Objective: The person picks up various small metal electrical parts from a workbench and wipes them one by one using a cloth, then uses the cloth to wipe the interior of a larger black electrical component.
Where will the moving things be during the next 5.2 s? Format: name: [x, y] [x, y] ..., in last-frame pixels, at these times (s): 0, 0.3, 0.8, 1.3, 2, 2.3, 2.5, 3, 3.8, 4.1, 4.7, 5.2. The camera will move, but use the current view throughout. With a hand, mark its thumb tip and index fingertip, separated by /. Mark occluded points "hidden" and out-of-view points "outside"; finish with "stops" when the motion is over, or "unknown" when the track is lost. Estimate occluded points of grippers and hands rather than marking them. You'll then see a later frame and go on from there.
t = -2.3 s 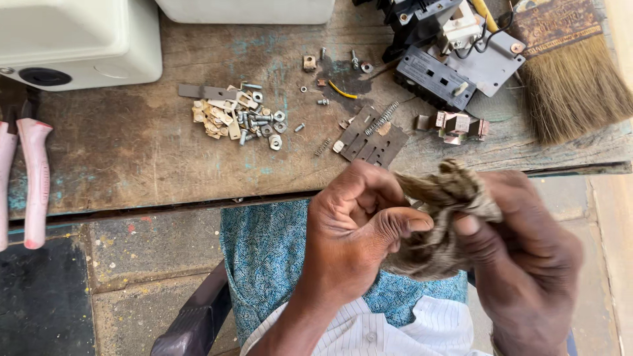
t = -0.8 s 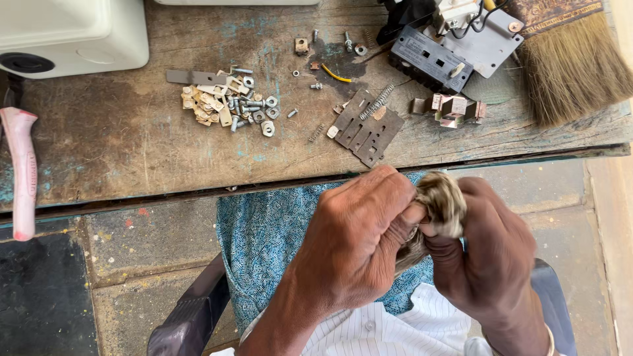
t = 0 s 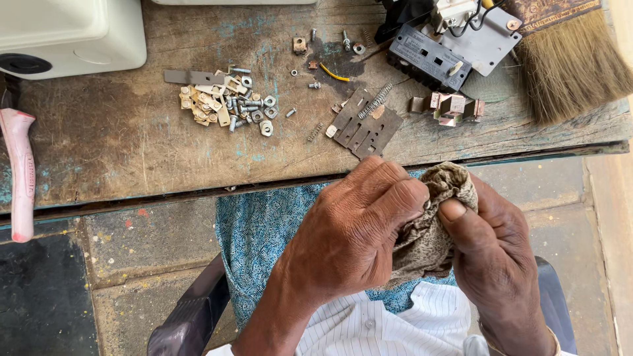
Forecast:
brown cloth rag: [432, 222] [431, 209] [430, 217] [415, 233] [380, 217] [385, 212] [392, 212] [392, 211] [462, 166] [440, 173] [448, 178] [451, 203]
left hand: [403, 215]/[417, 196] [401, 214]/[414, 196] [410, 212]/[413, 209] [401, 222]/[410, 194] [260, 122]/[253, 113] [310, 55]/[322, 33] [329, 40]/[343, 25] [340, 46]/[355, 20] [425, 176]/[427, 164] [417, 166]/[414, 166] [437, 171]/[419, 177] [433, 200]/[417, 196]
right hand: [456, 207]/[423, 186] [433, 206]/[423, 182] [430, 224]/[413, 203] [443, 191]/[411, 182] [429, 173]/[403, 157] [440, 168]/[410, 158] [449, 170]/[421, 156] [446, 171]/[419, 159] [441, 177]/[458, 161] [434, 187]/[451, 168] [432, 200]/[461, 181] [459, 192]/[439, 165]

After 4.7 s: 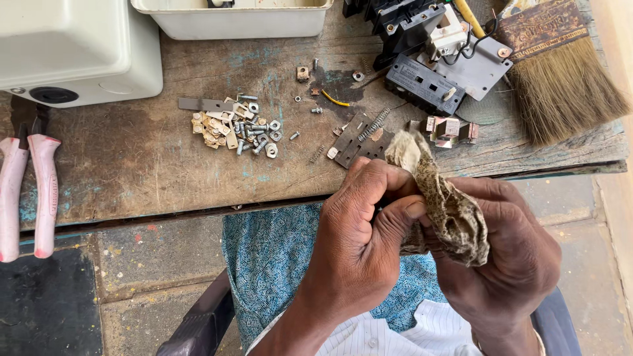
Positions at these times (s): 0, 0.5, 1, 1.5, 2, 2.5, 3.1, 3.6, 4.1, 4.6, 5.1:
brown cloth rag: [440, 203] [445, 226] [452, 206] [426, 210] [413, 202] [423, 215] [446, 224] [420, 234] [408, 236] [411, 230] [431, 188]
screw with washer: hidden hidden hidden [390, 201] hidden hidden hidden hidden hidden [263, 104] [263, 104]
metal nut: [358, 76] [358, 76] [358, 76] [358, 76] [358, 76] [358, 76] [358, 76] [358, 76] [358, 76] [375, 102] [394, 133]
left hand: [425, 198]/[411, 203] [424, 225]/[409, 220] [397, 199]/[392, 204] [394, 204]/[388, 206] [388, 203]/[381, 169] [406, 214]/[407, 213] [415, 215]/[403, 225] [337, 158]/[351, 155] [262, 102]/[263, 91] [353, 79]/[357, 73] [382, 134]/[383, 154]
right hand: [426, 224]/[453, 205] [452, 216]/[432, 190] [446, 225]/[460, 189] [414, 218]/[416, 193] [416, 225]/[415, 184] [420, 223]/[433, 212] [445, 225]/[438, 205] [452, 223]/[462, 198] [455, 203]/[431, 196] [458, 203]/[431, 193] [461, 181]/[443, 156]

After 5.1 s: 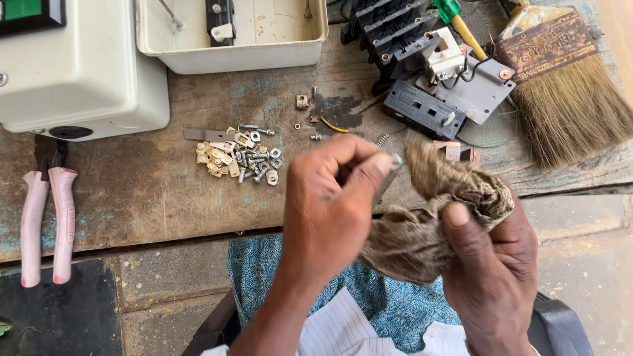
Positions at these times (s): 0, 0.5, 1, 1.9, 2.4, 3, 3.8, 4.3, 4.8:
brown cloth rag: [435, 216] [464, 201] [434, 210] [435, 239] [428, 236] [377, 276] [396, 258] [398, 257] [398, 262]
metal nut: [396, 160] [420, 212] hidden hidden hidden hidden hidden hidden hidden
left hand: [382, 162]/[384, 182] [411, 224]/[410, 230] [406, 242]/[402, 245] [401, 237]/[401, 239] [404, 264]/[395, 265] [292, 188]/[294, 182] [320, 89]/[320, 79] [277, 109]/[289, 109] [365, 86]/[367, 68]
right hand: [465, 210]/[448, 182] [483, 200]/[471, 180] [438, 229]/[424, 208] [431, 245]/[442, 220] [447, 233]/[424, 214] [388, 270]/[389, 240] [418, 251]/[418, 222] [422, 247]/[420, 220] [422, 247]/[418, 223]

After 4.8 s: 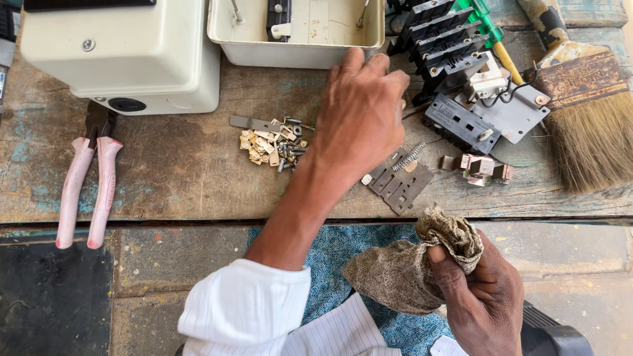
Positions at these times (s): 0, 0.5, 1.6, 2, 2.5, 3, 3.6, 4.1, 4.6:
brown cloth rag: [413, 265] [420, 259] [417, 256] [419, 256] [424, 255] [455, 215] [272, 212] [262, 194] [276, 195]
left hand: [400, 97]/[404, 81] [401, 111]/[402, 95] [355, 190]/[353, 168] [378, 155]/[380, 150] [368, 154]/[384, 147] [429, 239]/[430, 203] [249, 191]/[262, 206] [237, 176]/[250, 182] [256, 176]/[267, 184]
right hand: [438, 252]/[435, 230] [446, 250]/[442, 229] [441, 247]/[439, 227] [440, 248]/[434, 232] [440, 249]/[437, 233] [485, 228]/[470, 195] [360, 93]/[364, 88] [371, 78]/[366, 65] [353, 88]/[346, 68]

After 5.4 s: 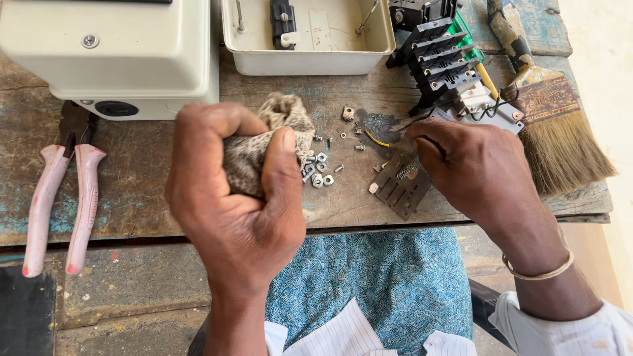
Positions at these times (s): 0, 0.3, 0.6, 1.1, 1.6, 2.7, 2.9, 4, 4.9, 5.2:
brown cloth rag: [267, 148] [336, 158] [372, 205] [388, 194] [245, 182] [502, 74] [481, 56] [510, 106] [482, 277] [457, 254]
black ribbed contactor block: [437, 59] [437, 59] [437, 59] [437, 59] [437, 59] [437, 59] hidden hidden [480, 215] [463, 192]
flat slotted plate: [402, 185] [402, 185] [402, 185] [402, 185] [402, 185] [402, 185] [402, 185] hidden [378, 140] [378, 139]
long coil spring: [408, 169] [408, 169] [408, 169] [408, 169] [408, 169] [408, 169] [408, 169] hidden [398, 135] [402, 129]
copper contact bracket: [473, 172] [473, 172] [473, 172] [473, 172] [473, 172] [473, 172] [473, 172] [473, 172] [473, 172] [452, 156]
left hand: [279, 137]/[262, 145] [347, 151]/[333, 147] [359, 170]/[363, 182] [368, 228]/[375, 176] [171, 109]/[189, 118] [434, 97]/[448, 92] [399, 74]/[419, 31] [525, 133]/[481, 76] [410, 251]/[391, 166] [411, 260]/[394, 163]
right hand: [419, 138]/[410, 131] [451, 136]/[439, 130] [355, 233]/[346, 183] [378, 199]/[358, 188] [455, 95]/[474, 78] [579, 53]/[608, 11] [532, 25]/[526, 23] [488, 69]/outside [480, 262]/[484, 188] [446, 241]/[464, 173]

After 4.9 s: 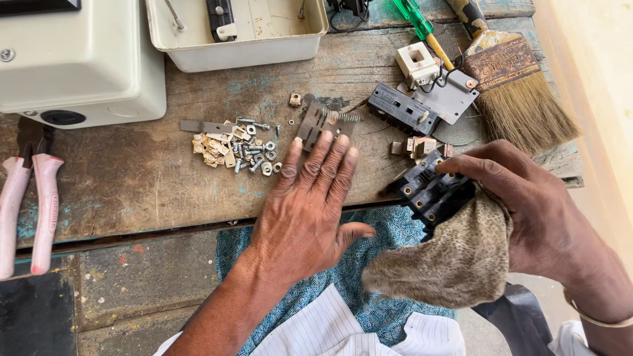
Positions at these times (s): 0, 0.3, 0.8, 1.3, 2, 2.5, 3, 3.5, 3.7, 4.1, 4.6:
brown cloth rag: [447, 255] [418, 234] [402, 228] [390, 219] [397, 195] [399, 199] [383, 199] [382, 201] [378, 197] [365, 203] [332, 214]
black ribbed contactor block: [433, 192] [409, 168] [382, 155] [377, 163] [377, 163] [377, 163] [377, 163] [377, 163] [377, 163] [377, 163] [371, 163]
copper contact bracket: [421, 148] [404, 132] stops
left hand: [376, 235]/[350, 150] [376, 244]/[350, 147] [387, 242]/[366, 162] [370, 240]/[367, 185] [331, 207]/[346, 181] [363, 208]/[349, 199] [334, 208]/[343, 185] [338, 208]/[339, 179] [343, 213]/[338, 181] stops
right hand: [447, 240]/[444, 164] [409, 222]/[419, 150] [405, 210]/[406, 136] [421, 221]/[424, 172] [418, 201]/[425, 181] [421, 198]/[429, 186] [429, 192]/[414, 171] [425, 195]/[413, 164] [414, 208]/[408, 169] [385, 217]/[397, 194] [373, 223]/[379, 198]

